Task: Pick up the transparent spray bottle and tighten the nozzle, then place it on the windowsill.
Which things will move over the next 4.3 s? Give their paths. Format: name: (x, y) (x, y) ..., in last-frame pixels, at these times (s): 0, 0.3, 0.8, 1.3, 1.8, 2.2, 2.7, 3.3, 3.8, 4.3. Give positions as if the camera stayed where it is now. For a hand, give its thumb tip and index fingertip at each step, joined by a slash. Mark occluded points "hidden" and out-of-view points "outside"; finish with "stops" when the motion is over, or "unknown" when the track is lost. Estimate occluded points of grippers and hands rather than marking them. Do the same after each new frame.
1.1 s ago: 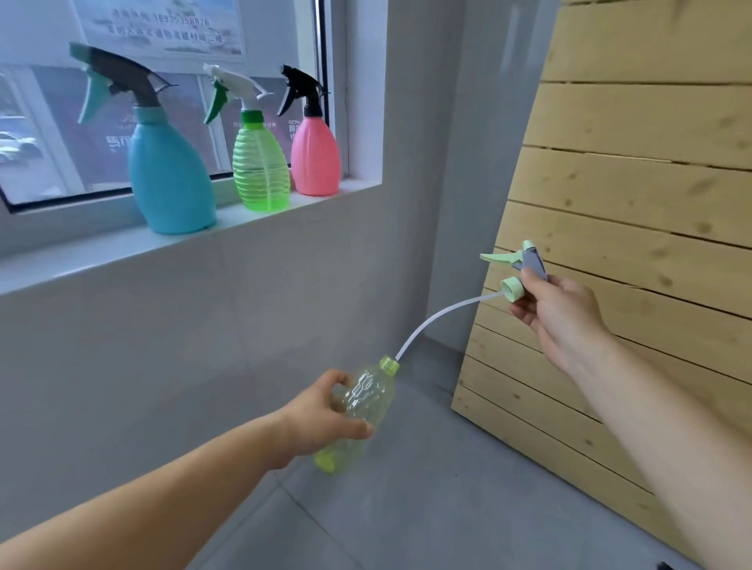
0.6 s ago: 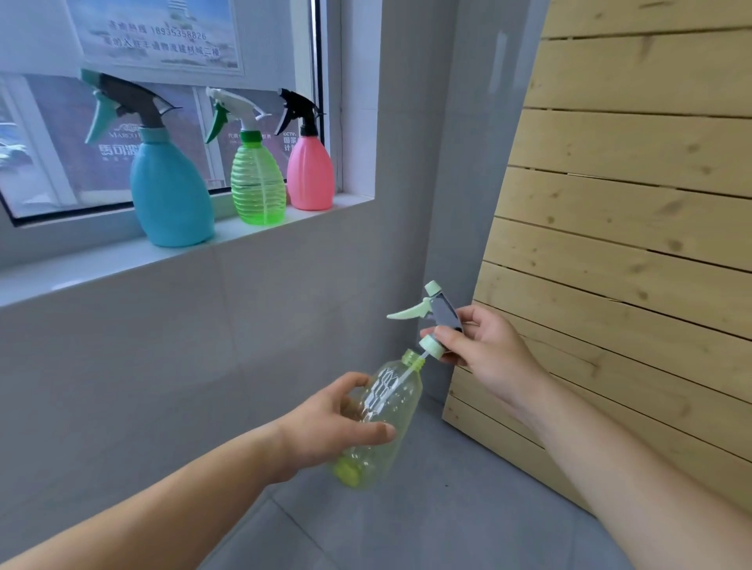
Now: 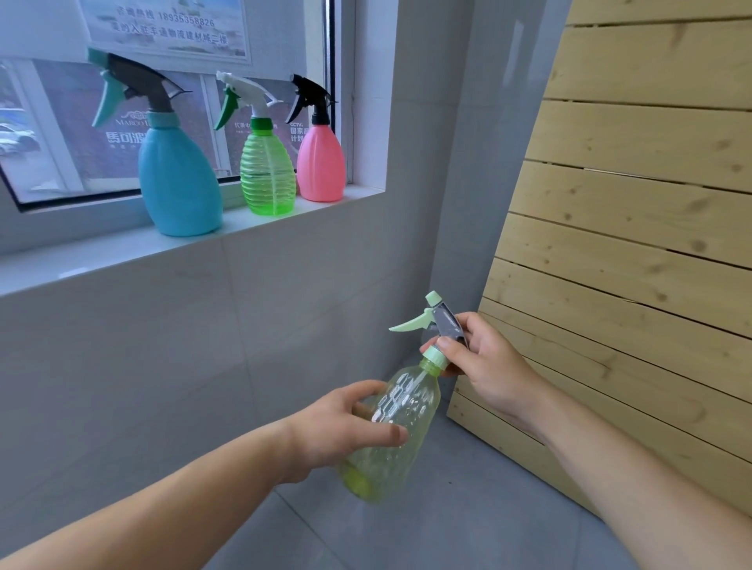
transparent yellow-green spray bottle: (396, 429) (391, 431) (393, 432) (393, 433) (396, 415) (392, 414) (392, 423) (334, 322) (70, 169) (39, 188)
gray and pale green spray nozzle: (443, 323) (440, 321) (443, 326) (442, 328) (438, 310) (432, 311) (423, 305) (327, 199) outside outside
left hand: (406, 436)/(401, 397) (398, 438)/(404, 400) (409, 438)/(410, 399) (411, 446)/(407, 398) (414, 429)/(404, 378) (416, 430)/(394, 391) (425, 424)/(397, 400) (336, 325)/(329, 290) (31, 145)/(37, 140) outside/(9, 167)
right hand: (440, 337)/(434, 330) (430, 352)/(427, 333) (424, 353)/(425, 338) (413, 344)/(423, 345) (419, 334)/(421, 335) (413, 341)/(415, 329) (421, 336)/(413, 327) (371, 338)/(371, 304) (60, 196)/(98, 127) (35, 216)/(66, 167)

